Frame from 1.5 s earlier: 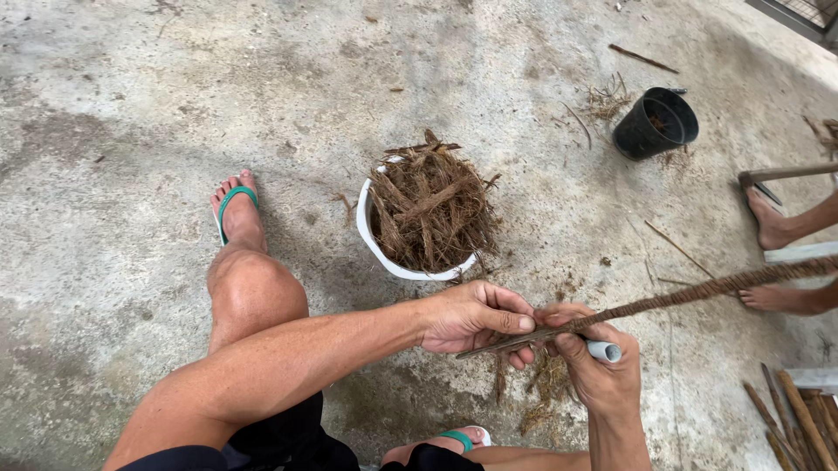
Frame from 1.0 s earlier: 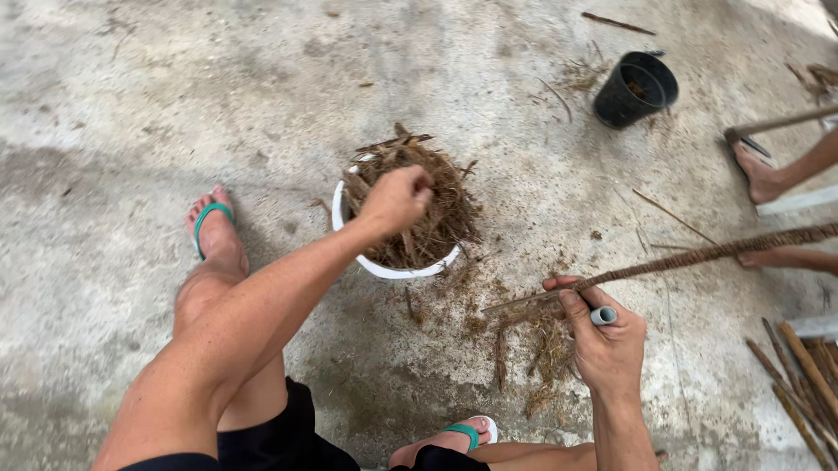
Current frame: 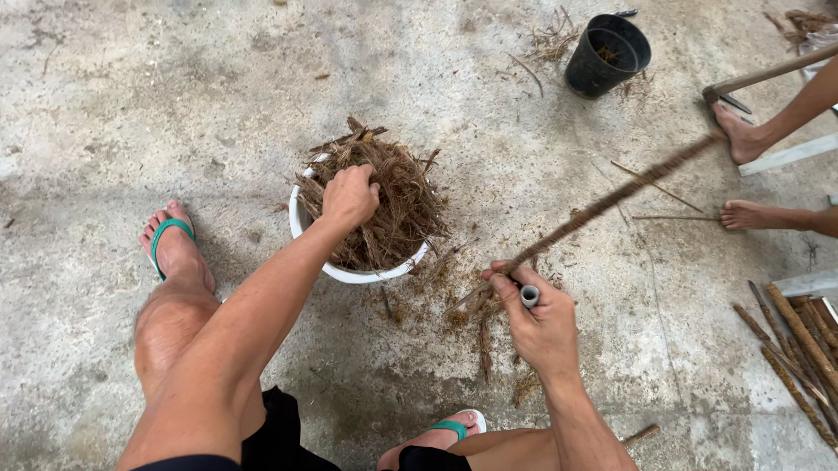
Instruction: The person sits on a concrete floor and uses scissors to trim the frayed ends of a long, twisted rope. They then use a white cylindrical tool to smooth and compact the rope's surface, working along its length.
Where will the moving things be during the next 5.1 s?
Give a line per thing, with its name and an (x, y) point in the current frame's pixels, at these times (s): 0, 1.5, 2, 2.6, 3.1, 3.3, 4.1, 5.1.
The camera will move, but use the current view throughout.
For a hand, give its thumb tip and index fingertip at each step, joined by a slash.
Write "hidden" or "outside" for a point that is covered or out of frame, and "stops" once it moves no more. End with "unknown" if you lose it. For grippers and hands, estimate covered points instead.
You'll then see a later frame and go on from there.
long fiber-wrapped stick: (596, 209) (516, 163) (511, 163) (513, 169) (540, 164) (535, 161) (500, 168) (572, 160)
short white plastic tube: (529, 294) (494, 261) (488, 268) (484, 269) (501, 267) (506, 267) (477, 272) (527, 242)
strip of brown coconut fiber: (371, 183) (423, 268) (423, 276) (427, 282) (426, 255) (432, 267) (438, 274) (441, 271)
left hand: (376, 187)/(375, 183) (434, 257)/(439, 245) (440, 266)/(442, 252) (440, 265)/(444, 258) (414, 222)/(418, 212) (422, 234)/(428, 224) (437, 258)/(442, 239) (437, 267)/(440, 253)
right hand: (499, 281)/(492, 269) (455, 253)/(453, 242) (451, 260)/(457, 267) (451, 261)/(450, 263) (465, 258)/(465, 255) (464, 259)/(463, 243) (448, 262)/(455, 262) (492, 234)/(490, 238)

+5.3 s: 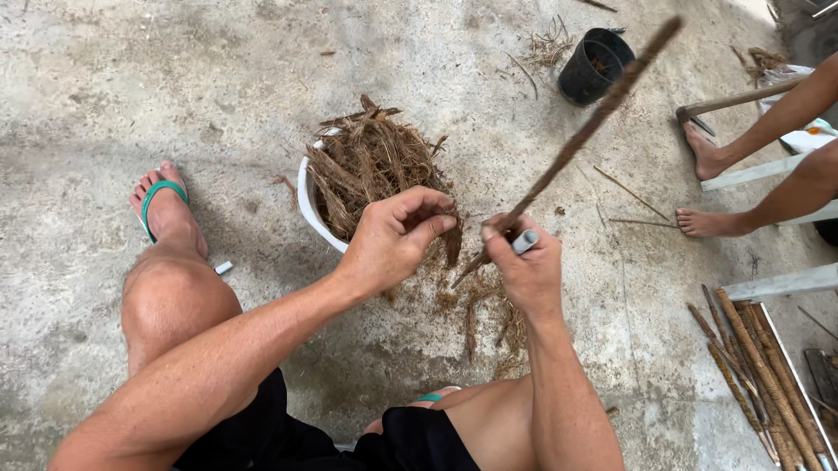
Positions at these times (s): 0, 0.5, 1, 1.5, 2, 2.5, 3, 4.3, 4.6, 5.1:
long fiber-wrapped stick: (568, 153) (521, 154) (521, 153) (522, 146) (522, 150) (553, 158) (504, 156) (593, 149) (615, 181) (535, 179)
short white plastic tube: (524, 242) (494, 249) (499, 247) (488, 241) (494, 225) (525, 234) (488, 240) (549, 222) (582, 231) (520, 239)
strip of brown coconut fiber: (453, 237) (448, 245) (447, 256) (449, 245) (450, 244) (435, 228) (441, 243) (513, 237) (536, 246) (487, 256)
left hand: (449, 227)/(453, 211) (448, 239)/(459, 216) (450, 241)/(458, 222) (450, 232)/(446, 221) (447, 221)/(447, 206) (426, 207)/(427, 196) (441, 225)/(447, 208) (372, 158)/(381, 150) (368, 145)/(358, 129) (459, 236)/(464, 230)
right hand: (486, 232)/(482, 233) (461, 245)/(462, 237) (465, 244)/(463, 239) (463, 230)/(459, 233) (466, 220)/(461, 217) (489, 228)/(487, 235) (453, 240)/(454, 243) (520, 209)/(515, 215) (554, 215)/(553, 223) (493, 231)/(490, 229)

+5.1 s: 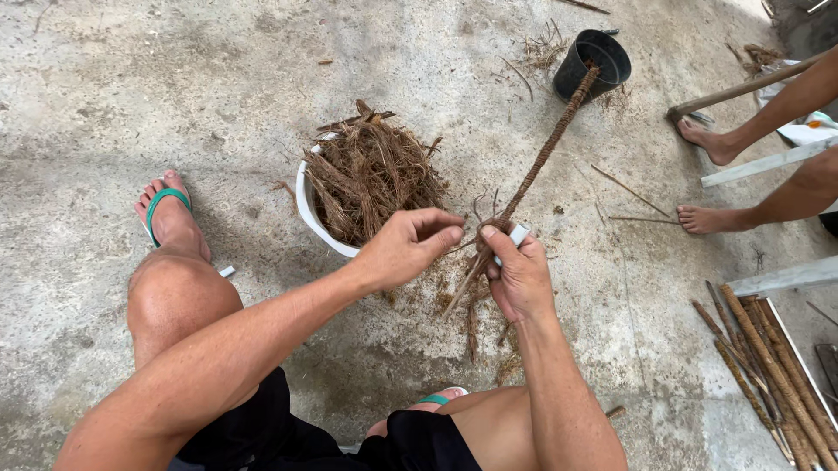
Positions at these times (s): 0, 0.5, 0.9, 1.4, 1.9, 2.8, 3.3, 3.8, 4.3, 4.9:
long fiber-wrapped stick: (529, 179) (500, 167) (492, 157) (428, 183) (463, 171) (459, 187) (459, 185) (456, 184) (529, 170) (542, 173)
short white plastic tube: (515, 238) (492, 241) (486, 251) (466, 261) (477, 250) (472, 242) (469, 242) (467, 243) (512, 239) (520, 244)
strip of brown coconut fiber: (483, 255) (457, 259) (455, 269) (456, 272) (456, 275) (444, 274) (440, 271) (435, 271) (467, 259) (474, 265)
left hand: (454, 236)/(461, 230) (439, 233)/(442, 236) (421, 241)/(423, 241) (431, 253)/(431, 258) (431, 231)/(443, 231) (437, 228)/(446, 219) (438, 230)/(445, 209) (432, 218)/(436, 217) (441, 230)/(444, 224) (443, 227)/(448, 222)
right hand: (489, 231)/(485, 229) (464, 236)/(456, 221) (453, 247)/(451, 233) (443, 259)/(442, 245) (454, 246)/(452, 243) (444, 242)/(439, 236) (444, 240)/(439, 236) (439, 241)/(436, 236) (493, 226)/(480, 214) (501, 233)/(482, 217)

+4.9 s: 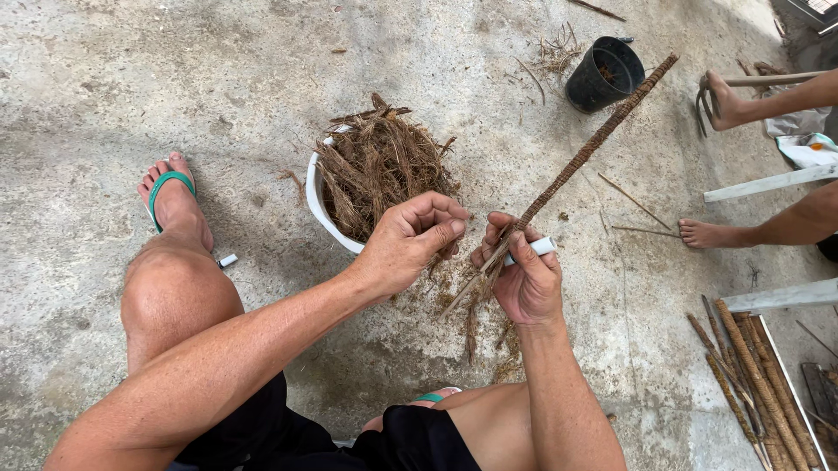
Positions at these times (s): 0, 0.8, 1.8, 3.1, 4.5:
long fiber-wrapped stick: (563, 178) (433, 205) (527, 164) (602, 178) (621, 200)
short white plastic tube: (536, 249) (470, 272) (511, 243) (536, 258) (534, 266)
strip of brown coconut fiber: (487, 267) hidden (471, 259) (488, 259) hidden
left hand: (460, 226)/(464, 221) (437, 215)/(437, 219) (462, 240)/(464, 235) (475, 260)/(466, 261) (461, 254)/(454, 244)
right hand: (517, 236)/(498, 218) (444, 250)/(453, 225) (480, 240)/(476, 229) (521, 244)/(510, 216) (495, 246)/(494, 215)

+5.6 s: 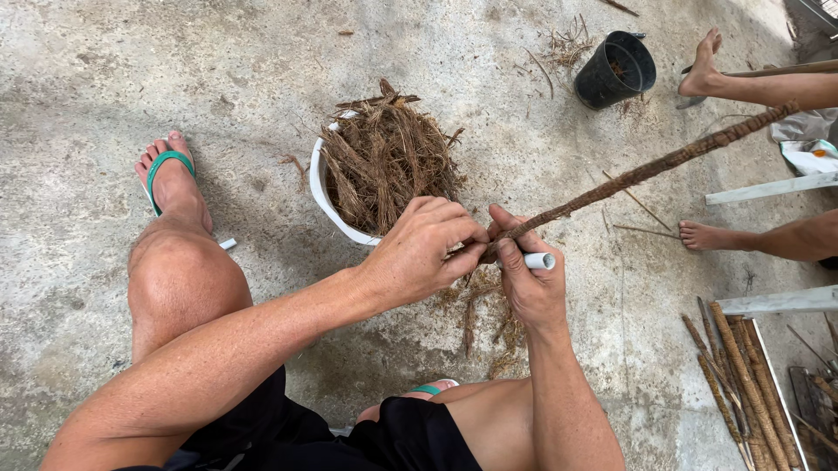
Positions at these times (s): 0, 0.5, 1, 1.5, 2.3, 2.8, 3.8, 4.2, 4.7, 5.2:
long fiber-wrapped stick: (622, 182) (627, 193) (633, 195) (638, 199) (639, 209) (639, 209) (639, 197) (611, 196) (595, 184) (587, 177)
short white plastic tube: (537, 262) (537, 261) (538, 264) (536, 266) (539, 269) (539, 271) (549, 273) (551, 272) (532, 278) (524, 278)
left hand: (478, 255)/(477, 245) (487, 251)/(487, 244) (490, 251)/(488, 255) (489, 251)/(490, 250) (489, 249)/(488, 252) (489, 250)/(486, 252) (492, 265)/(499, 256) (486, 259)/(494, 254) (481, 247)/(482, 242) (481, 247)/(480, 242)
right hand: (502, 244)/(494, 213) (514, 246)/(504, 214) (517, 253)/(502, 224) (509, 257)/(498, 229) (499, 260)/(495, 224) (497, 263)/(494, 227) (507, 260)/(511, 230) (506, 257)/(513, 228) (480, 268)/(500, 217) (478, 274)/(502, 211)

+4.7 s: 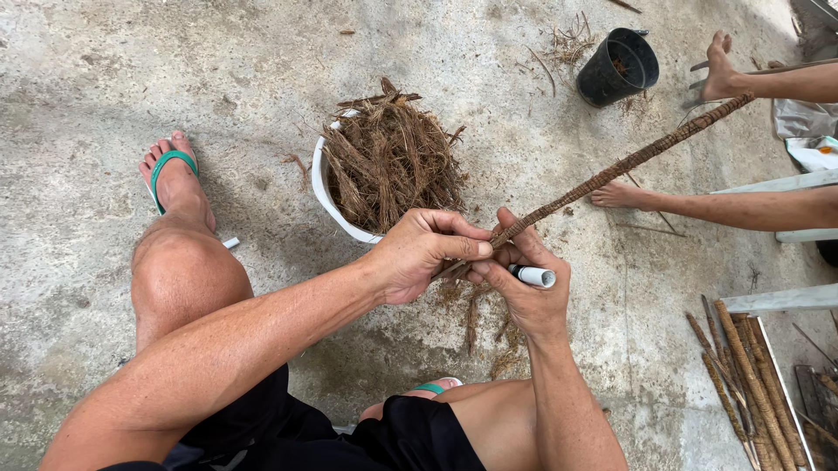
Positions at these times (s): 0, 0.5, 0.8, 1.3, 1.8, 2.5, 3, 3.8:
long fiber-wrapped stick: (596, 182) (588, 175) (587, 172) (596, 179) (618, 220) (626, 219) (630, 220) (607, 208)
short white plastic tube: (533, 276) (525, 276) (520, 275) (524, 278) (544, 276) (539, 281) (543, 280) (556, 276)
left hand: (482, 245)/(483, 241) (481, 245)/(480, 240) (481, 245)/(482, 240) (483, 249)/(486, 243) (488, 256)/(492, 251) (487, 258)/(493, 247) (492, 261)/(492, 251) (483, 245)/(485, 261)
right hand: (480, 266)/(500, 215) (479, 273)/(502, 209) (476, 266)/(502, 210) (478, 267)/(504, 211) (502, 252)/(507, 227) (502, 251)/(509, 221) (506, 253)/(505, 230) (514, 262)/(513, 247)

